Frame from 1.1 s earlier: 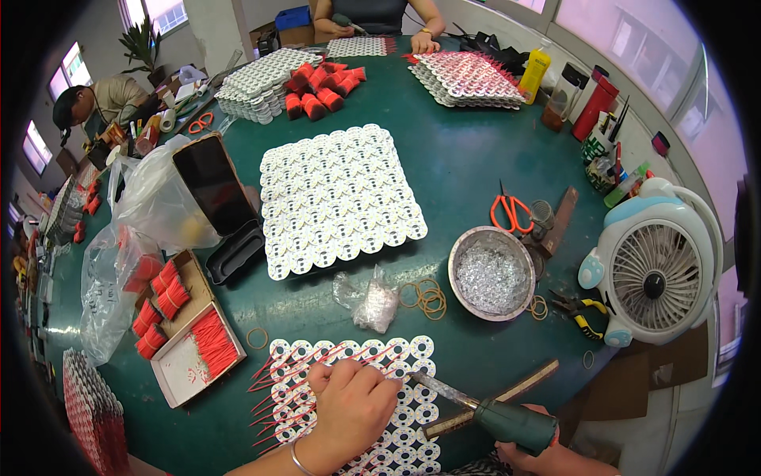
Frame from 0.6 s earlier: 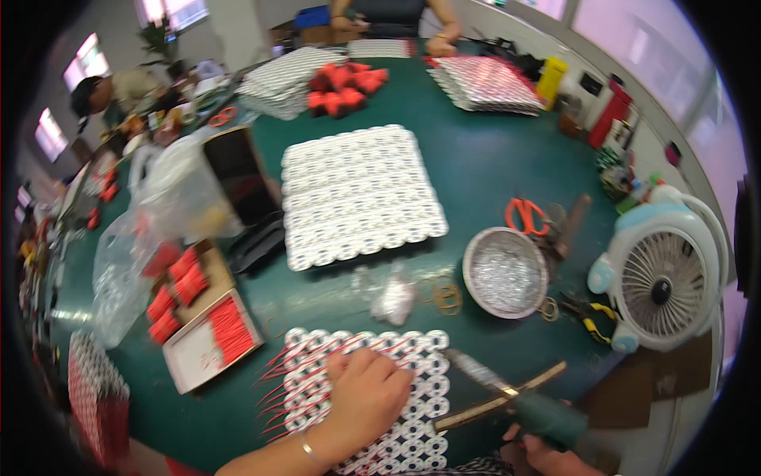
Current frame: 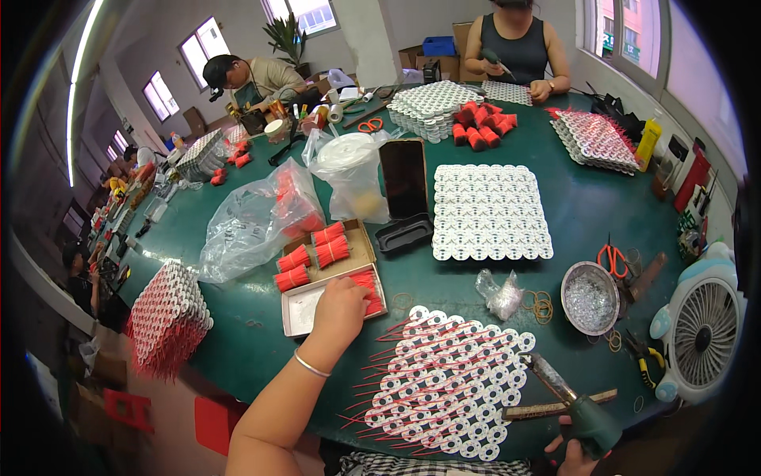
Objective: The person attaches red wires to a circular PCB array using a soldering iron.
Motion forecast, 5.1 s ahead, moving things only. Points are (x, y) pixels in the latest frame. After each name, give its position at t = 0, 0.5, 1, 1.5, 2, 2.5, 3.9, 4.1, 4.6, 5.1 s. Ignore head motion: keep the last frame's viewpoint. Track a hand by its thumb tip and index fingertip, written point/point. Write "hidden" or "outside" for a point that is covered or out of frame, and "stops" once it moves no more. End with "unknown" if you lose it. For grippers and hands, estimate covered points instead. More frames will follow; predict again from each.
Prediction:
green-handled soldering iron: (581, 412) (575, 422) (563, 422) (582, 381) (544, 381) (549, 389) (564, 447) (558, 430) (555, 427) (548, 434)
small bunch of red wires: hidden (367, 294) (347, 357) (481, 390) (499, 394) (506, 408) (494, 382) stops
left hand: (366, 302)/(366, 296) (364, 299)/(364, 294) (343, 346)/(350, 342) (480, 383)/(489, 385) (499, 389)/(506, 387) (515, 403)/(520, 412) (474, 390)/(486, 385) stops
right hand: (567, 438)/(565, 425) (565, 448)/(565, 435) (556, 448)/(567, 420) (580, 410)/(542, 406) (511, 422)/(521, 407) (519, 422)/(526, 411) (551, 459)/(548, 446) (542, 450)/(548, 426) (542, 445)/(550, 421) (540, 454)/(544, 435)

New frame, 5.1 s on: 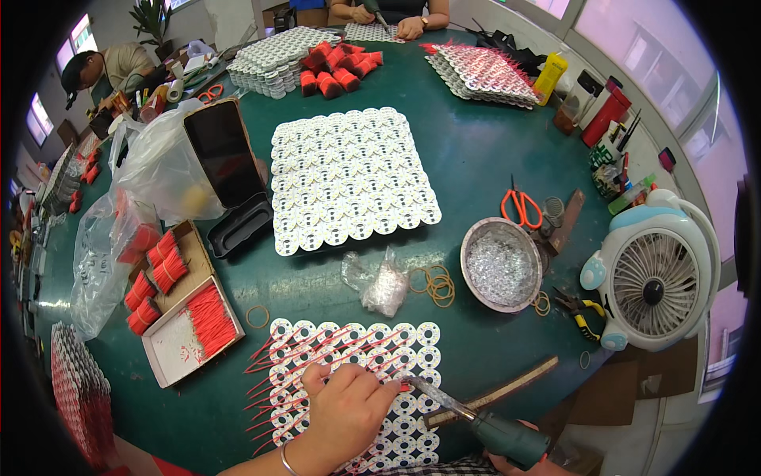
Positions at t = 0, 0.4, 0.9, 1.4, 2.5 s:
green-handled soldering iron: (490, 430) (505, 433) (497, 435) (514, 438) (503, 440)
small bunch of red wires: (401, 387) (403, 392) (405, 395) (402, 398) (395, 408)
left hand: (383, 396)/(393, 389) (390, 398)/(394, 393) (392, 402)/(397, 396) (389, 402)/(392, 397) (388, 417)/(388, 411)

